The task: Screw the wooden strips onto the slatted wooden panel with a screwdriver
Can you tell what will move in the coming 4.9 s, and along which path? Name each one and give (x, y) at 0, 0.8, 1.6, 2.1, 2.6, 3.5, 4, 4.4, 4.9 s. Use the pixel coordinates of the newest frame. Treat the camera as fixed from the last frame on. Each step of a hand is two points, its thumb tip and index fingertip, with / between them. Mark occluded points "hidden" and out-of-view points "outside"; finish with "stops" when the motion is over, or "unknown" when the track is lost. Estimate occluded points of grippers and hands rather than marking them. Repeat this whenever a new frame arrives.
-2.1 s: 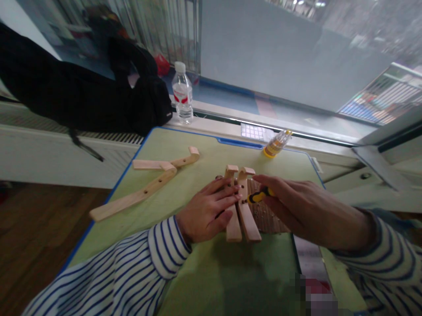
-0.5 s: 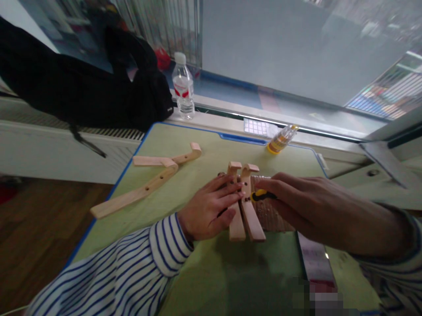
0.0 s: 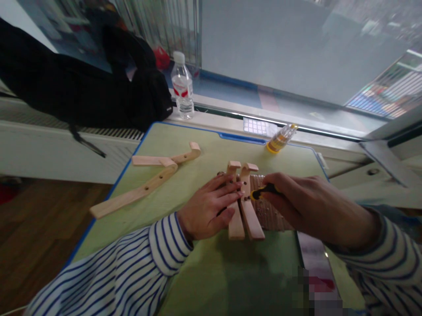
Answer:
right hand: (267, 201)/(265, 191) (270, 210)/(255, 192) (272, 212)/(267, 210) (270, 208)/(269, 207) (266, 195)/(270, 195) (265, 207)/(267, 203) (263, 198)/(266, 193) (264, 206)/(255, 192) (271, 211)/(257, 193)

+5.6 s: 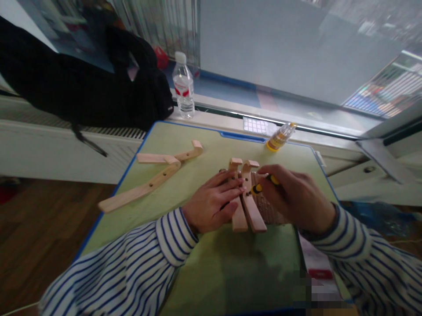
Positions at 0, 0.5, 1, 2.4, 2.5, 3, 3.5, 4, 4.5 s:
right hand: (262, 185)/(259, 178) (277, 199)/(262, 184) (272, 200)/(265, 188) (274, 203)/(259, 187) (272, 201)/(262, 187) (269, 190)/(262, 178) (277, 200)/(258, 182) (270, 197)/(265, 191) (269, 193)/(261, 182)

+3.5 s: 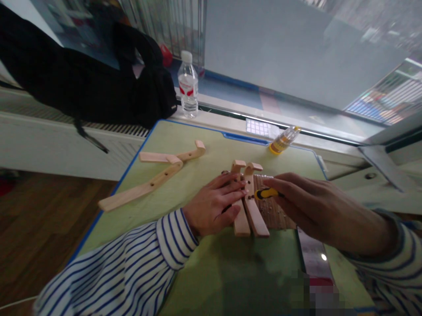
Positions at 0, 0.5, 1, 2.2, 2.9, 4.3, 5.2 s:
yellow and black screwdriver: (267, 193) (267, 193) (266, 190) (269, 192) (269, 191) (272, 189) (271, 184)
left hand: (241, 207)/(251, 194) (241, 207)/(251, 194) (241, 207)/(249, 193) (241, 206)/(250, 194) (241, 208)/(250, 193) (235, 237)/(250, 195) (235, 228)/(248, 185)
right hand: (282, 205)/(263, 186) (274, 202)/(269, 195) (274, 197)/(265, 186) (270, 200)/(272, 195) (281, 200)/(266, 186) (273, 196)/(273, 189) (270, 193)/(264, 181)

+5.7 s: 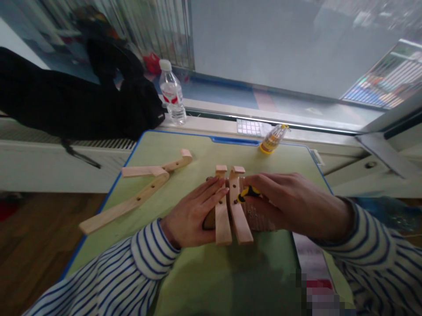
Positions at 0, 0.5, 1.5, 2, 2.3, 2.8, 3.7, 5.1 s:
left hand: (224, 233)/(232, 191) (224, 232)/(231, 191) (219, 207)/(228, 187) stops
right hand: (249, 203)/(247, 192) (246, 198)/(249, 193) (255, 201)/(243, 188) (250, 201)/(251, 194) (248, 197)/(246, 187) (253, 210)/(242, 193) (246, 200)/(240, 189) (253, 211)/(243, 193)

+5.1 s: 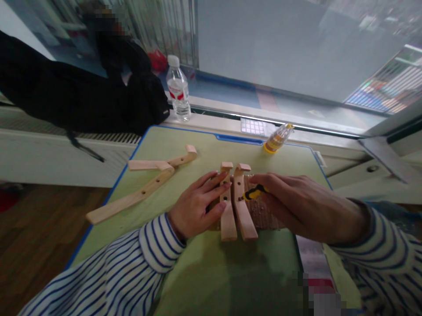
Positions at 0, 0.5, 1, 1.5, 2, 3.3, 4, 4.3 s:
yellow and black screwdriver: (255, 192) (255, 188) (255, 183) (255, 187) (258, 186) (258, 185) (260, 190) (264, 188)
left hand: (224, 204)/(234, 185) (224, 204)/(232, 185) (255, 197)/(249, 190) (253, 198)/(243, 192) (255, 200)/(252, 183) (252, 198)/(251, 188) (253, 200)/(257, 193) (257, 199)/(255, 193)
right hand: (261, 206)/(250, 189) (251, 193)/(257, 188) (250, 191)/(259, 187) (262, 196)/(246, 180) (257, 192)/(261, 185) (267, 199)/(252, 183) (263, 198)/(263, 193) (263, 198)/(261, 189)

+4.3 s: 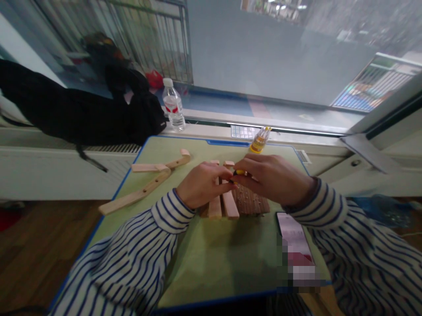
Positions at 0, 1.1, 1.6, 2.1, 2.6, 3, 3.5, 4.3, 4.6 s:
right hand: (234, 180)/(237, 176) (232, 179)/(239, 174) (235, 180)/(230, 175) (231, 179)/(235, 174) (234, 185)/(227, 176) (232, 183)/(230, 175) (231, 180)/(234, 176) (232, 182)/(233, 177) (230, 180)/(237, 178)

